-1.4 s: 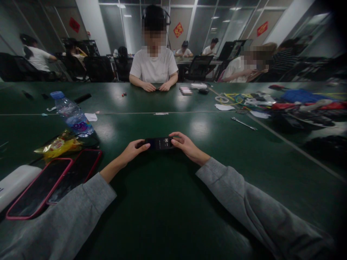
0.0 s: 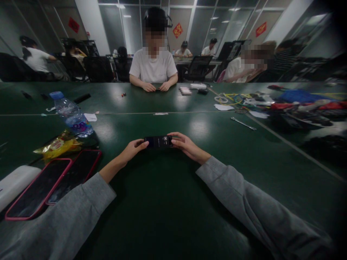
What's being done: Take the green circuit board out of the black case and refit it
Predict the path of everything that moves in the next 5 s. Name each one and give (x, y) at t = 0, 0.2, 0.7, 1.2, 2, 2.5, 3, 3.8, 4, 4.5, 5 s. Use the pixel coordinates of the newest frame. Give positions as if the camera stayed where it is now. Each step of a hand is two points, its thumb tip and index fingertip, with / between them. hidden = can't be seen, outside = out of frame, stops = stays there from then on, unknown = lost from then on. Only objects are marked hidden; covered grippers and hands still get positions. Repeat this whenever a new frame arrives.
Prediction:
black plastic case: (159, 142) (159, 142) (160, 143) (160, 144) (160, 144) (160, 143) (160, 144) (161, 142) (162, 142) (172, 127) (172, 128)
left hand: (148, 142)/(150, 142) (149, 142)/(150, 141) (150, 143)/(150, 142) (150, 143)/(150, 142) (150, 144)/(150, 142) (150, 142)/(151, 142) (150, 142)/(151, 142) (150, 144)/(150, 141) (152, 152)/(150, 141) stops
right hand: (172, 142)/(169, 135) (172, 142)/(169, 135) (172, 147)/(168, 136) (172, 148)/(167, 136) (172, 148)/(167, 137) (172, 145)/(167, 136) (168, 153)/(164, 139) (167, 151)/(165, 138) (167, 149)/(166, 136) (178, 133)/(177, 127) (176, 134)/(179, 129)

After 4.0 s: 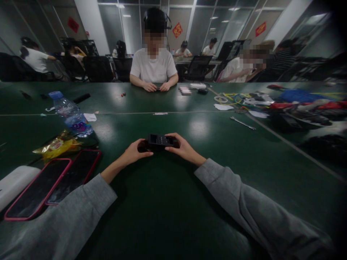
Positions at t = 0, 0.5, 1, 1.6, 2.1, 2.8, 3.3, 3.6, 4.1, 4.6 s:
black plastic case: (162, 142) (172, 127) (172, 128) (171, 131) (171, 131) (169, 132) (168, 133) (164, 136) (162, 138) (159, 144)
right hand: (167, 149)/(166, 136) (177, 133)/(177, 127) (176, 133)/(179, 129) (176, 134)/(179, 132) (176, 134)/(179, 131) (174, 136)/(177, 130) (173, 138)/(176, 129) (169, 142)/(171, 131) (168, 144)/(168, 133) (165, 151)/(163, 138)

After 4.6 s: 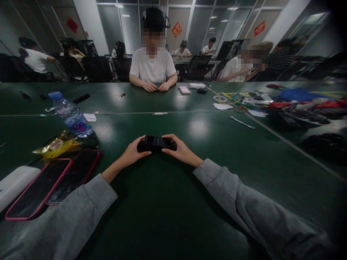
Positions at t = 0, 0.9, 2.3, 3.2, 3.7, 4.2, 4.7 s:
left hand: (150, 152)/(147, 136) (96, 163)/(84, 151) (154, 150)/(150, 141) (155, 152)/(150, 142) (152, 147)/(148, 141) (150, 145)/(149, 142) (150, 144)/(149, 141)
right hand: (164, 150)/(163, 138) (164, 152)/(162, 139) (165, 155)/(161, 141) (167, 145)/(163, 138) (169, 144)/(166, 135) stops

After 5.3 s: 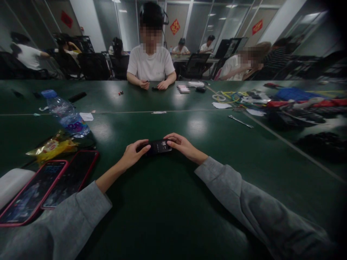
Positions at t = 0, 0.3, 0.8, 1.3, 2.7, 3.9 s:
left hand: (150, 146)/(148, 140) (153, 155)/(148, 138) (153, 154)/(148, 142) (153, 155)/(147, 144) (151, 155)/(147, 142) (154, 155)/(149, 140)
right hand: (168, 143)/(165, 139) (168, 142)/(164, 139) (167, 142)/(164, 140) (164, 153)/(162, 138) (166, 145)/(165, 136) (164, 155)/(162, 141)

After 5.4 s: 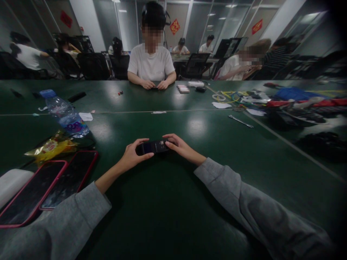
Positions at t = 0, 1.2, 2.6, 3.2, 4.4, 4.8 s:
left hand: (151, 154)/(149, 140) (148, 147)/(150, 143) (148, 145)/(149, 141) stops
right hand: (167, 143)/(163, 137) (170, 141)/(166, 134) (170, 139)/(164, 137) (166, 151)/(163, 138) (164, 153)/(162, 139) (164, 153)/(161, 139)

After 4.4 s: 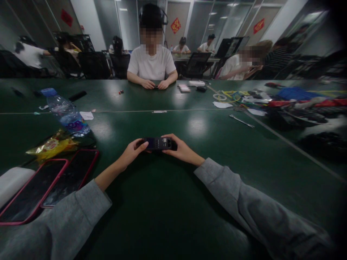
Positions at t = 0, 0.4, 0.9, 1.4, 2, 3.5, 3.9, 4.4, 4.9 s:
left hand: (148, 143)/(150, 140) (149, 142)/(150, 141) (149, 143)/(150, 141) (150, 147)/(148, 137) (151, 153)/(148, 140) stops

